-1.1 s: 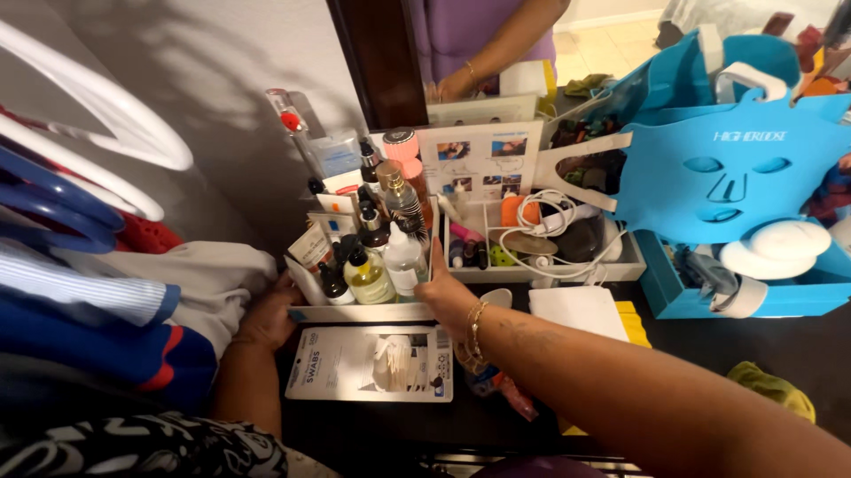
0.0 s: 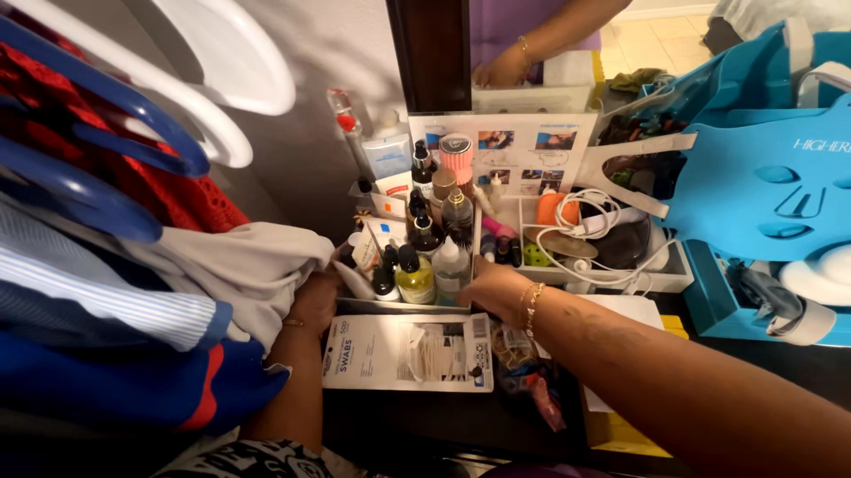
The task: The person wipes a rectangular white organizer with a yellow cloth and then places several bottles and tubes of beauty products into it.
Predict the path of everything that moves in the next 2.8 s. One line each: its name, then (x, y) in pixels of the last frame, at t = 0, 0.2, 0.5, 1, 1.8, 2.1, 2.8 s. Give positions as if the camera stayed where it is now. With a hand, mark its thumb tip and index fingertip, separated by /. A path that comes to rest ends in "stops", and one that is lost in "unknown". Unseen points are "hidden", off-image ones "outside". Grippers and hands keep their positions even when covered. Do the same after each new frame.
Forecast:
white rectangular organizer filled with beauty bottles: (406, 258) (414, 256) (406, 250) (417, 252) (423, 258) stops
left hand: (351, 273)/(360, 243) (349, 281)/(362, 244) (347, 299)/(356, 274) (361, 301)/(354, 284) (384, 331)/(371, 334) (498, 302)/(492, 298) (507, 310)/(505, 302)
right hand: (460, 299)/(465, 278) (465, 309)/(478, 281) (463, 308)/(477, 286) (485, 295)/(487, 292) (530, 217)/(524, 212) (504, 220)/(507, 219) (510, 225)/(501, 215)

